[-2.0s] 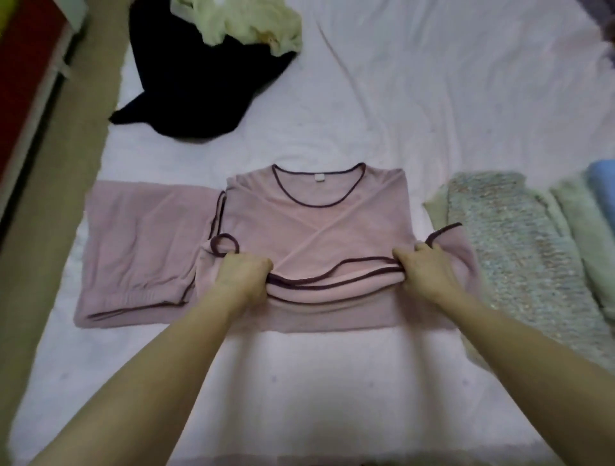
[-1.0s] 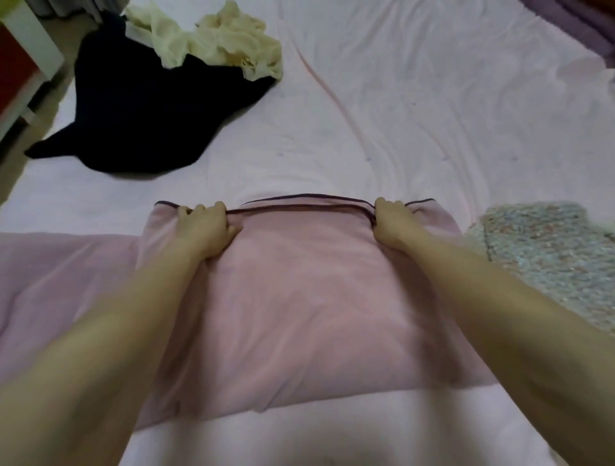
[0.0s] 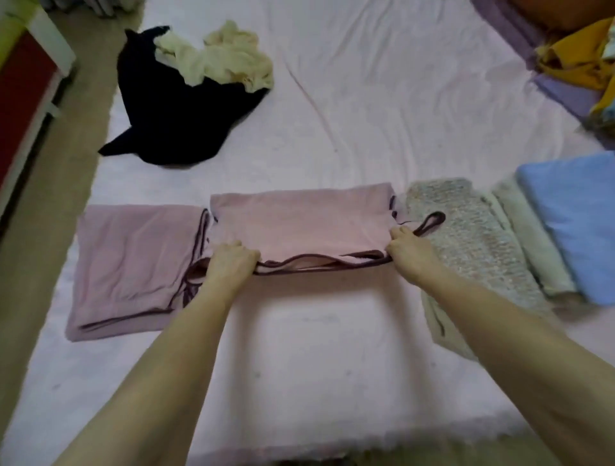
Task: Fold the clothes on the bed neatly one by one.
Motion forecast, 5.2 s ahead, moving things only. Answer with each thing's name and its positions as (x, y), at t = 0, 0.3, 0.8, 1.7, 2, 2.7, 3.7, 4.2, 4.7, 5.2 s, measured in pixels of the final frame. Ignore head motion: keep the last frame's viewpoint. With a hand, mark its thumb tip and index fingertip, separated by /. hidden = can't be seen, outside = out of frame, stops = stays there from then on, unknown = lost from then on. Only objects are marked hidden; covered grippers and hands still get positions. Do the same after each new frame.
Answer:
pink top with dark trim: (307, 231) (308, 277) (305, 265) (303, 271) (317, 263) (340, 268) (343, 269) (306, 295) (282, 299) (336, 289)
left hand: (251, 264)/(252, 260) (246, 328)/(254, 327) (231, 280)/(213, 284) (238, 282)/(230, 251) (264, 269)/(254, 227) (291, 253)/(285, 269) (294, 224)/(277, 235) (276, 265)/(261, 272) (276, 260)/(252, 257) (335, 251)/(338, 239)
right hand: (392, 250)/(392, 249) (387, 302)/(382, 300) (233, 242)/(246, 227) (269, 272)/(274, 268) (298, 271)/(290, 274) (333, 289)/(336, 289) (308, 252)/(318, 233) (289, 260)/(307, 230) (279, 261)/(272, 256) (339, 273)/(344, 265)

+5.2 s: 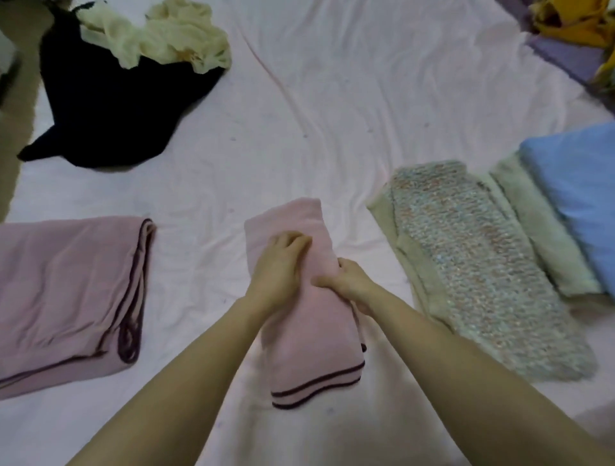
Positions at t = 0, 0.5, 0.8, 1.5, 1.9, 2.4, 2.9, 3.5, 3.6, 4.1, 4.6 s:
pink top with dark trim: (307, 303) (318, 292) (314, 289) (138, 265) (18, 271) (55, 296) (66, 303) (48, 294) (38, 235) stops
left hand: (302, 255)/(308, 238) (309, 246)/(252, 238) (297, 261)/(292, 274) outside/(6, 255) outside outside/(4, 277) (29, 277)/(26, 246) outside outside unknown
right hand: (311, 281)/(319, 268) (327, 282)/(336, 277) (336, 287)/(338, 276) (161, 243)/(149, 238) (22, 294)/(41, 280) (39, 295)/(75, 270) (38, 261)/(45, 230) (36, 341)/(64, 304) outside/(11, 350) outside outside

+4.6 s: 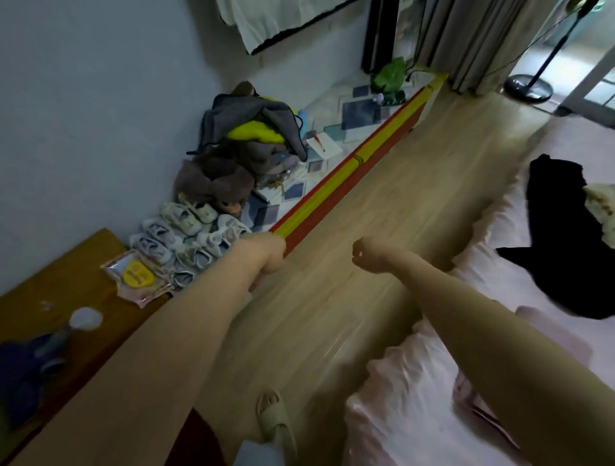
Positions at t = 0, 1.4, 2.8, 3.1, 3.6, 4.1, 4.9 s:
black button-up cardigan: (567, 250) (567, 250) (581, 227) outside outside outside outside
pale yellow blouse: (603, 209) (603, 209) outside outside outside outside outside
left hand: (280, 258)/(273, 262) (570, 149)/(564, 152) outside outside outside outside outside
right hand: (354, 256)/(356, 250) (586, 216)/(581, 216) outside outside outside outside outside

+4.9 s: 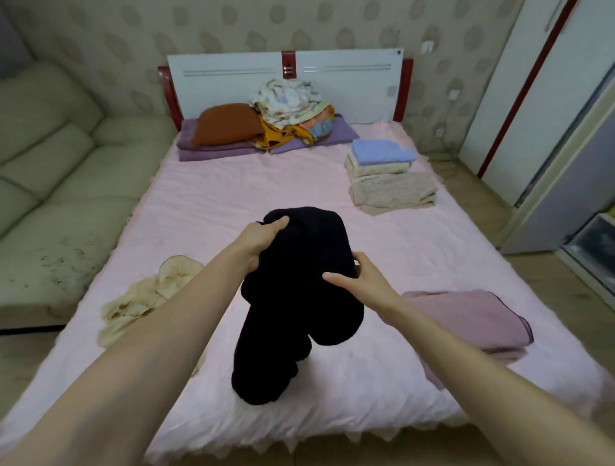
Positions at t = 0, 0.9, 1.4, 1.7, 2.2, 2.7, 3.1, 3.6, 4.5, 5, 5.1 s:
black button-up cardigan: (293, 293) (339, 361) (270, 397) (219, 418) (248, 402) (229, 380) (197, 393) (211, 446) outside outside outside
left hand: (290, 218)/(284, 234) (328, 311)/(319, 309) (244, 263)/(255, 277) (202, 251)/(192, 283) (203, 235)/(207, 245) (184, 238)/(196, 228) (169, 242)/(170, 240) (239, 344)/(216, 326) outside outside outside
right hand: (323, 275)/(337, 258) (347, 217)/(347, 217) (287, 315)/(295, 309) (271, 288)/(277, 310) (267, 293)/(291, 267) (223, 321)/(229, 299) (238, 324)/(215, 313) (225, 285)/(227, 288) outside outside outside

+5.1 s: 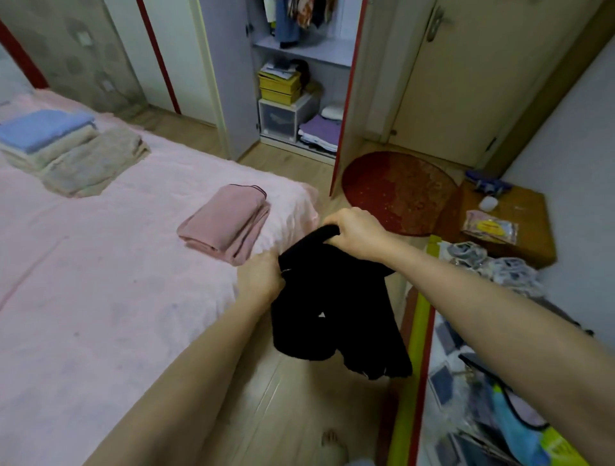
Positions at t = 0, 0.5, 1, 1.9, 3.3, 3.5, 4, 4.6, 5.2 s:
black button-up cardigan: (336, 298) (330, 293) (300, 292) (225, 360) (4, 350) (46, 352) (94, 359) (101, 341) (74, 339)
left hand: (274, 274)/(274, 265) (267, 281)/(266, 277) (233, 264)/(238, 260) (140, 368)/(143, 384) outside outside (43, 325)/(45, 326) (75, 314)/(59, 318) outside
right hand: (326, 236)/(326, 238) (376, 240)/(364, 240) (370, 261)/(360, 261) (239, 285)/(235, 284) outside outside/(2, 295) (104, 313)/(106, 312) (112, 296)/(110, 298) (56, 301)/(53, 299)

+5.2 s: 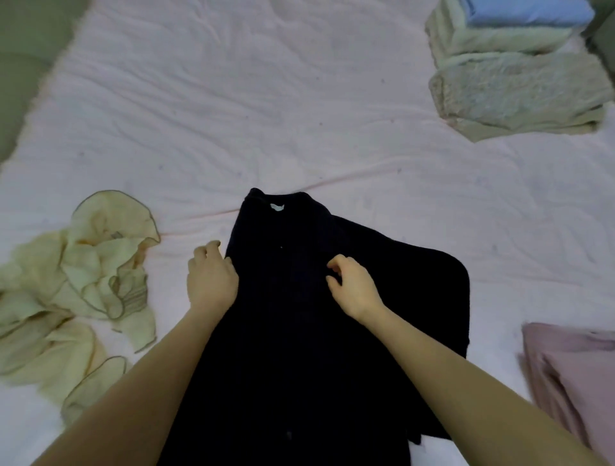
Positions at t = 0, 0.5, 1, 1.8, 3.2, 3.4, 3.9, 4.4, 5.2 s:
black button-up cardigan: (298, 351) (289, 324) (283, 310) (284, 305) (277, 316) (277, 317) (276, 319) (279, 321) (278, 324)
left hand: (227, 257)/(216, 243) (264, 237)/(278, 221) (272, 222)/(278, 223) (288, 221)/(289, 220) (265, 233)/(268, 234) (269, 233)/(271, 234) (276, 238)/(273, 234) (276, 237)/(275, 238) (282, 240)/(283, 239)
right hand: (328, 275)/(328, 263) (306, 241)/(303, 241) (293, 222)/(296, 221) (284, 198)/(285, 203) (275, 243)/(271, 242) (274, 238)/(275, 228) (277, 235)/(274, 231) (286, 230)/(285, 229) (287, 240)/(285, 230)

